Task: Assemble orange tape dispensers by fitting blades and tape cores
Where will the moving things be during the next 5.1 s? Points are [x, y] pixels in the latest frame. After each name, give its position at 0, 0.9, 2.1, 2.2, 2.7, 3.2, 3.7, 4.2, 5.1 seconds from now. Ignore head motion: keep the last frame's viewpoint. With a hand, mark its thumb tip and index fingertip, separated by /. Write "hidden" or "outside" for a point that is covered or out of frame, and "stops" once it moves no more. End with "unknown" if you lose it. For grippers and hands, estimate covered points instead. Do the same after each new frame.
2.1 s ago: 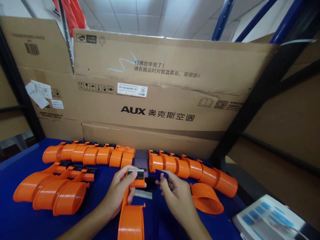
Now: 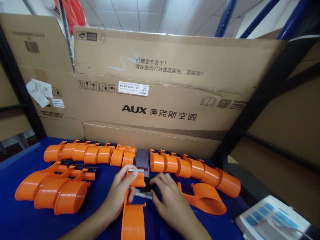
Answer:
orange tape dispenser: [134, 213] [139, 221] [126, 215] [126, 215] [141, 218] [115, 206] [109, 194] stops
orange tape dispenser: [72, 194] [72, 194] [72, 194] [72, 194] [72, 194] [72, 194] [72, 194] [76, 192] [156, 209]
black plastic blade cover: [91, 169] [91, 169] [91, 169] [91, 169] [91, 169] [91, 169] [92, 166] [92, 164] [155, 165]
serrated metal blade: [137, 170] [143, 179] hidden hidden hidden hidden hidden hidden hidden
left hand: [137, 169]/[138, 174] [146, 180]/[145, 179] [134, 169]/[134, 173] [135, 169]/[135, 171] [142, 180]/[144, 169] [111, 217]/[129, 189] [89, 217]/[110, 175] [74, 197]/[93, 171] [151, 172]/[148, 156]
right hand: [155, 190]/[150, 186] [150, 180]/[149, 182] [141, 186]/[139, 189] [146, 180]/[142, 181] [151, 177]/[147, 180] [161, 169]/[160, 160] [166, 169]/[162, 165] [168, 170]/[164, 167] [160, 174]/[161, 158]

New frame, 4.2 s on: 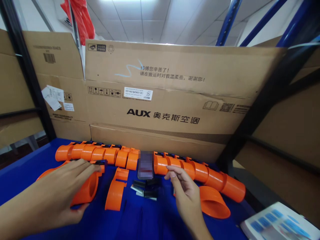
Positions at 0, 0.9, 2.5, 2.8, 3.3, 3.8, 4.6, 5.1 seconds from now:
orange tape dispenser: [86, 189] [160, 207] [139, 210] [143, 214] [154, 217] [151, 218] [148, 216] [148, 215]
black plastic blade cover: [100, 163] [158, 166] [148, 164] [153, 173] [150, 178] [150, 179] [148, 176] [147, 176]
serrated metal blade: hidden [159, 162] hidden [154, 168] [150, 173] [150, 174] [148, 172] [147, 171]
small blue plastic end cap: hidden [166, 171] [156, 169] [160, 179] [159, 183] [159, 184] [157, 181] [156, 179]
left hand: [84, 193]/[101, 170] [155, 172]/[152, 158] [143, 166]/[145, 162] [149, 172]/[149, 166] [155, 179]/[154, 176] [156, 180]/[154, 179] [154, 177]/[153, 178] [154, 177]/[151, 174]
right hand: [171, 171]/[168, 168] [164, 175]/[164, 159] [158, 195]/[154, 196] [159, 189]/[157, 192] [160, 185]/[157, 169] [159, 188]/[154, 171] stops

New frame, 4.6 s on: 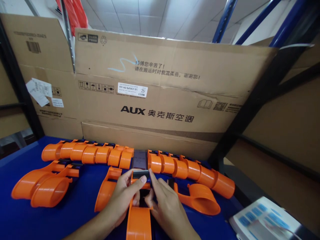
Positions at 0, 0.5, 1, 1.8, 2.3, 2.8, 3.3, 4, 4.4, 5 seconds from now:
orange tape dispenser: [139, 217] [139, 216] [138, 219] [140, 221] [141, 221] [140, 221] [139, 221] [142, 224] [141, 219] [132, 217]
black plastic blade cover: [141, 175] [139, 175] [140, 178] [143, 182] [144, 181] [157, 171] hidden hidden hidden hidden
serrated metal blade: [141, 171] [139, 170] [140, 172] [143, 176] [142, 175] [144, 176] [142, 174] [146, 180] [151, 176] [153, 179]
left hand: [147, 176]/[146, 177] [146, 176]/[144, 173] [146, 175]/[146, 172] [149, 181]/[148, 180] [148, 181]/[148, 180] [149, 180]/[148, 179] [146, 178]/[146, 174] [151, 186]/[146, 179] [147, 180]/[144, 175] [135, 171]/[136, 170]
right hand: [155, 187]/[148, 168] [154, 186]/[146, 169] [158, 176]/[158, 183] [157, 181]/[153, 173] [152, 184]/[148, 177] [163, 176]/[163, 170] [152, 189]/[145, 184] [150, 178]/[147, 180] [154, 176]/[153, 177] [155, 177]/[154, 179]

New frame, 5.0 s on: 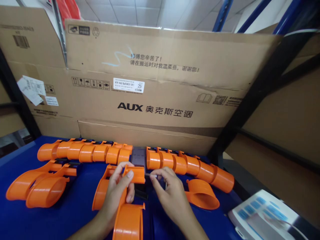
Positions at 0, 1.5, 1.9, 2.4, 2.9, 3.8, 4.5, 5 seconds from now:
orange tape dispenser: [129, 215] [147, 211] [79, 195] [79, 201] stops
orange tape dispenser: [100, 153] [100, 153] [100, 153] [100, 153] [101, 152] [150, 201] [143, 204] [140, 208]
black plastic blade cover: hidden hidden hidden hidden hidden [151, 160] [146, 164] [145, 162]
small blue plastic end cap: hidden hidden hidden hidden hidden [158, 165] [153, 170] [152, 169]
right hand: [153, 174]/[152, 176] [156, 171]/[153, 174] [160, 169]/[152, 173] [157, 170]/[149, 176] [159, 169]/[152, 175] [151, 171]/[148, 162] [147, 173]/[142, 166] [147, 174]/[143, 167]

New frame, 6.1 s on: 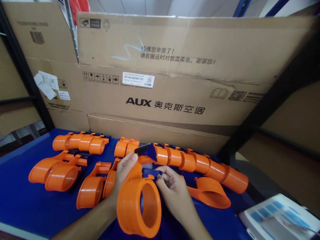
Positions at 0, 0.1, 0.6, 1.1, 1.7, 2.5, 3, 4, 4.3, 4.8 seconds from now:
orange tape dispenser: [139, 200] [139, 201] [140, 205] [146, 204] [149, 208] [147, 206] [147, 206] [141, 207] [142, 207] [145, 208]
black plastic blade cover: [142, 149] [143, 150] [148, 157] [151, 163] [151, 169] [148, 167] [147, 166] [145, 167] [145, 167] [148, 170]
serrated metal blade: hidden hidden hidden [152, 159] [151, 164] [148, 162] [147, 161] [145, 162] [145, 162] [148, 164]
small blue plastic end cap: [151, 153] [152, 154] [157, 161] [159, 169] [160, 175] [157, 171] [156, 171] [173, 173] [167, 172] hidden
right hand: [156, 174]/[154, 175] [160, 174]/[157, 170] [177, 194]/[174, 198] [162, 175]/[160, 163] [161, 178]/[157, 168] [161, 179]/[154, 164] [159, 179]/[154, 165] [173, 171]/[166, 170] [166, 170]/[164, 173] [165, 183]/[158, 177]

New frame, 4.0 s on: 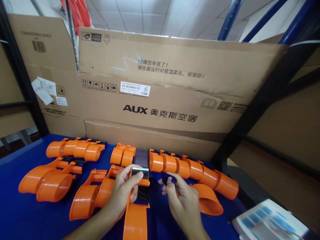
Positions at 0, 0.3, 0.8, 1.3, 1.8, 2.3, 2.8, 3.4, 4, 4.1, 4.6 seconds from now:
black plastic blade cover: [141, 173] [141, 174] [143, 176] [145, 177] [153, 172] hidden hidden hidden hidden hidden hidden
serrated metal blade: [141, 169] [141, 169] [143, 171] [142, 172] [138, 167] [140, 171] [142, 173] [147, 178] [155, 174] [152, 175] hidden
left hand: [143, 170]/[143, 173] [143, 172]/[143, 175] [145, 173]/[144, 175] [146, 175]/[146, 175] [138, 167]/[139, 174] [141, 174]/[142, 176] [143, 173]/[141, 176] [148, 178]/[142, 182] [139, 169]/[137, 174] stops
right hand: [168, 177]/[160, 177] [161, 177]/[159, 179] [160, 189]/[153, 184] [153, 183]/[148, 172] [159, 176]/[157, 171] [144, 188]/[139, 183] [150, 182]/[145, 180] [149, 178]/[147, 180] [158, 173]/[157, 174] [153, 175]/[152, 178] [149, 179]/[145, 177]

